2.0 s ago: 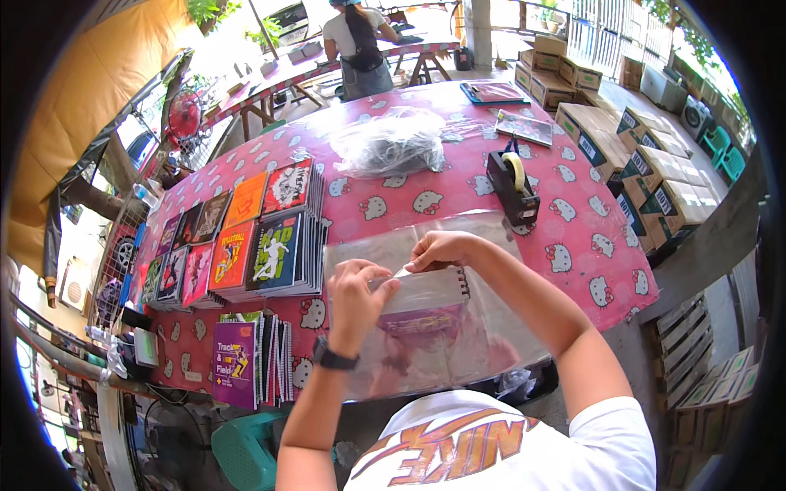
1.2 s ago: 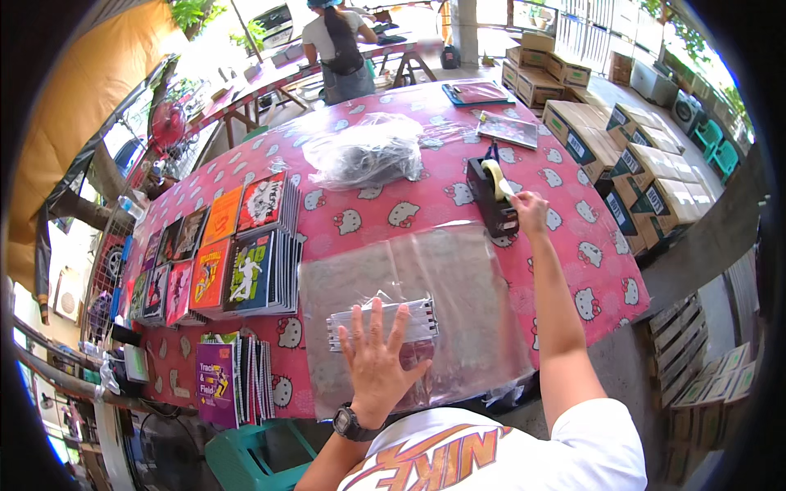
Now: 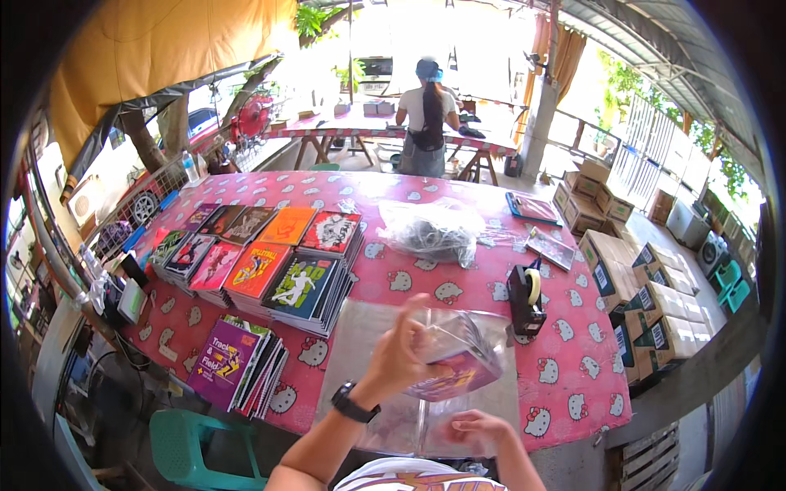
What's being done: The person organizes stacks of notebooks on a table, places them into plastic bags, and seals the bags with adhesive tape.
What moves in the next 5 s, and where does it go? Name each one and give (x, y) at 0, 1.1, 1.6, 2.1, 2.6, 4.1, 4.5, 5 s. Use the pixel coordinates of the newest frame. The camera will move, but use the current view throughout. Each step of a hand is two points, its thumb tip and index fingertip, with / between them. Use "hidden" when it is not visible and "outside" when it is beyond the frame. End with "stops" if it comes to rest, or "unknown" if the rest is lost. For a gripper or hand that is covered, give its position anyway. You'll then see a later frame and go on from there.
plastic-wrapped notebook bundle: (457, 358) (413, 392) (414, 389) (405, 384) (405, 391) (420, 396) stops
left hand: (441, 370)/(417, 301) (404, 337)/(399, 331) (421, 328)/(417, 317) (382, 408)/(383, 389) (378, 439)/(404, 390) (381, 433)/(421, 401) (384, 403)/(393, 351) (389, 354)/(393, 323)
right hand: (453, 424)/(447, 428) (458, 368)/(456, 354) (477, 395)/(477, 377) (439, 418)/(424, 398) (438, 439)/(410, 404) (421, 367)/(430, 375) (455, 377)/(480, 368) (424, 372)/(424, 360)

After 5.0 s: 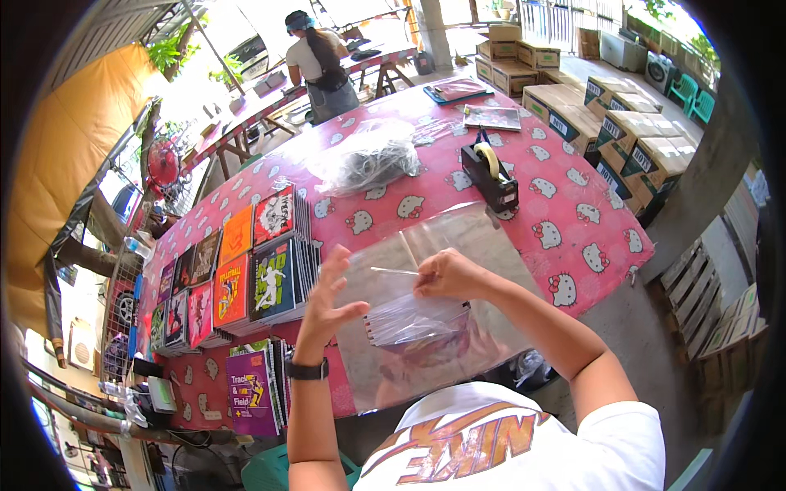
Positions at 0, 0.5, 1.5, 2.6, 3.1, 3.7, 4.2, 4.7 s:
plastic-wrapped notebook bundle: (418, 324) (417, 342) (408, 292) (417, 304) (418, 303) (419, 300) (544, 256) (604, 216)
strip of clear tape: hidden hidden hidden (508, 188) (466, 248) hidden hidden hidden
left hand: (368, 302)/(358, 269) (404, 348)/(409, 321) (416, 328)/(414, 326) (427, 345)/(391, 331) (430, 341)/(391, 331) (427, 333)/(384, 324) (483, 324)/(466, 288) (429, 338)/(417, 321)
right hand: (417, 300)/(412, 286) (444, 341)/(425, 325) (436, 322)/(437, 320) (509, 190)/(511, 194) (459, 251)/(465, 256) (437, 303)/(452, 270) (566, 243)/(569, 222) (595, 230)/(599, 207)

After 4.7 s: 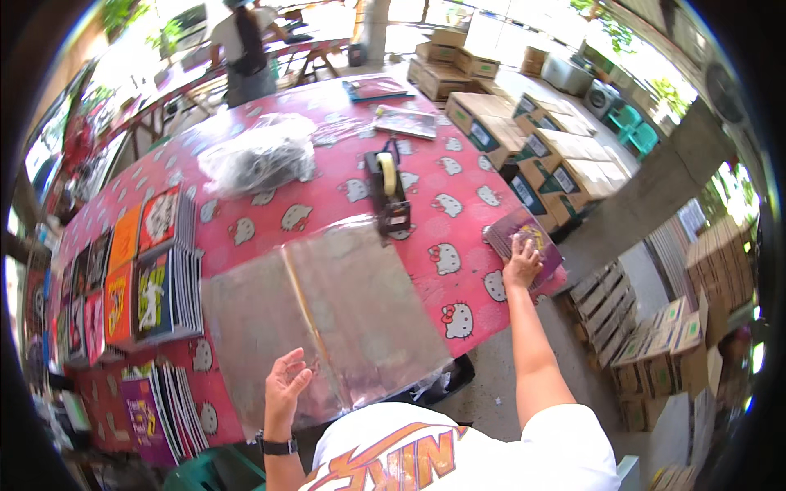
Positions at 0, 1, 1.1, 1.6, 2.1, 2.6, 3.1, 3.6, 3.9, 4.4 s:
stack of spiral notebooks: (151, 417) (153, 413) (151, 417) (187, 423) (207, 426) (290, 356) (323, 327) (335, 319) (331, 338) (327, 329)
left hand: (312, 371)/(301, 350) (143, 409)/(150, 410) (144, 411)/(150, 411) (156, 406)/(146, 403) (153, 403)/(153, 400) (286, 381)/(249, 328) (329, 359)/(310, 330) (249, 344)/(236, 302) (328, 363)/(285, 319) (326, 362)/(296, 327)
right hand: (510, 257)/(518, 235) (172, 407)/(185, 394) (170, 410)/(187, 394) (211, 410)/(215, 400) (238, 401)/(231, 403) (342, 362)/(337, 302) (351, 347)/(357, 300) (381, 323)/(360, 292) (367, 344)/(358, 294) (358, 342)/(354, 299)

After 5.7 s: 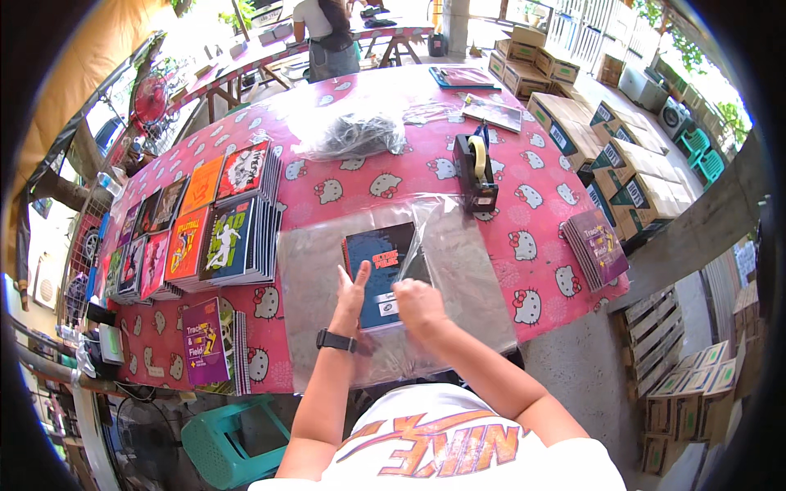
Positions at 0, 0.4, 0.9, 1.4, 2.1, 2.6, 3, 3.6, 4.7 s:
clear plastic wrapping sheet: (415, 273) (402, 273) (390, 268) (405, 274) (391, 280) (389, 285) (364, 293) (397, 283) (393, 279)
left hand: (364, 263)/(344, 265) (397, 291)/(340, 264) (393, 296)/(340, 270) (378, 325)/(347, 294) (347, 278)/(350, 278) (351, 278)/(349, 276) (311, 294)/(299, 289) (384, 276)/(384, 273) (375, 288)/(365, 259)
right hand: (403, 295)/(403, 294) (397, 268)/(418, 251) (379, 225)/(383, 200) (408, 280)/(421, 259) (398, 288)/(416, 246) (390, 293)/(390, 257) (389, 292)/(390, 258) (385, 261)/(393, 264) (390, 294)/(379, 237)

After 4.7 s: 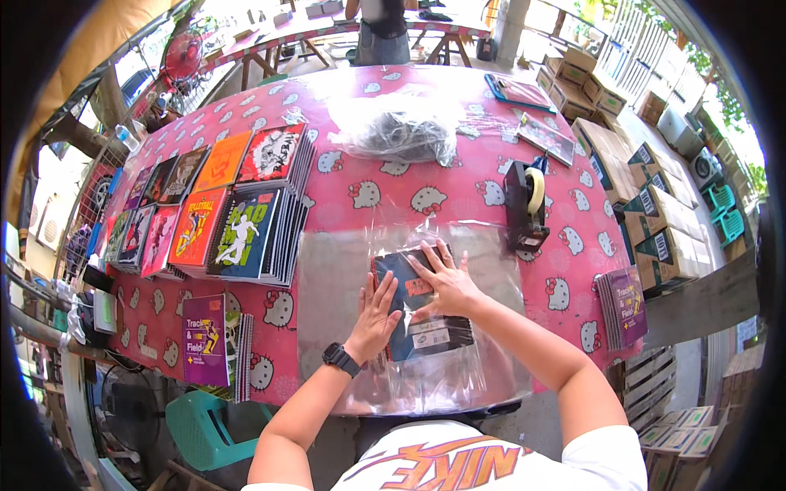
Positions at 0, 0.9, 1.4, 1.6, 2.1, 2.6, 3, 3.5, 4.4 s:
stack of spiral notebooks: (422, 303) (423, 301) (421, 302) (423, 303) (418, 302) (416, 291) (409, 321) (419, 367) (400, 339)
clear plastic wrapping sheet: (422, 309) (423, 314) (421, 315) (423, 316) (417, 313) (415, 292) (408, 310) (415, 336) (405, 306)
strip of clear tape: hidden (532, 202) (513, 255) (418, 279) hidden hidden hidden hidden hidden
left hand: (401, 314)/(395, 281) (418, 303)/(419, 273) (434, 309)/(426, 268) (439, 312)/(434, 265) (362, 326)/(363, 290) (397, 319)/(368, 267) (389, 350)/(356, 283) (362, 369)/(361, 356) (367, 375)/(359, 308)
right hand: (415, 322)/(413, 258) (535, 209)/(533, 216) (523, 256)/(526, 264) (432, 277)/(445, 277) (471, 315)/(468, 288) (443, 317)/(463, 259) (439, 345)/(465, 283) (453, 276)/(454, 257) (436, 371)/(420, 338)

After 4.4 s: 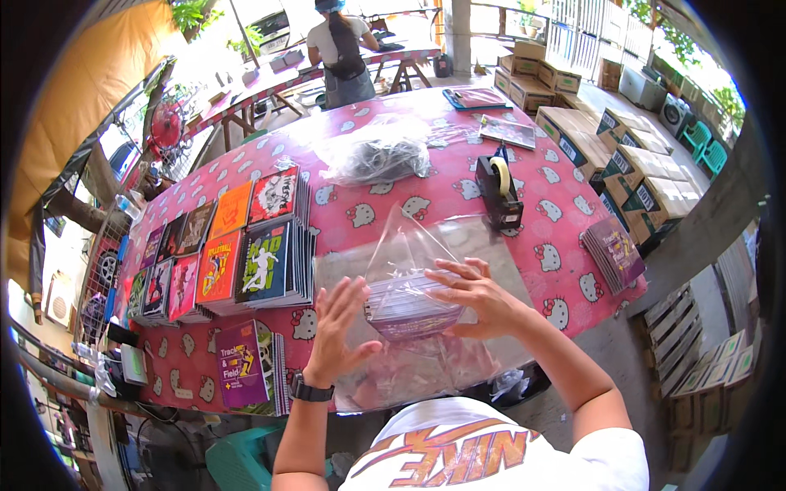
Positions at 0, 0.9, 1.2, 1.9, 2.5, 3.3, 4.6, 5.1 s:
stack of spiral notebooks: (411, 307) (424, 302) (423, 296) (419, 300) (414, 302) (413, 309) stops
clear plastic wrapping sheet: (410, 282) (421, 289) (421, 282) (414, 285) (412, 287) (412, 304) stops
strip of clear tape: hidden hidden (514, 193) (432, 224) (429, 290) (395, 269) stops
left hand: (391, 346)/(374, 290) (412, 360)/(414, 306) (412, 356)/(418, 303) (408, 365)/(418, 309) (402, 328)/(401, 291) (395, 312)/(391, 293) (403, 308)/(389, 300) (402, 307)/(388, 300)
right hand: (450, 335)/(429, 305) (471, 240)/(456, 224) (516, 196)/(524, 203) (446, 221)/(453, 231) (445, 288)/(442, 279) (436, 312)/(427, 291) (405, 277)/(415, 272) (413, 285)/(413, 269)

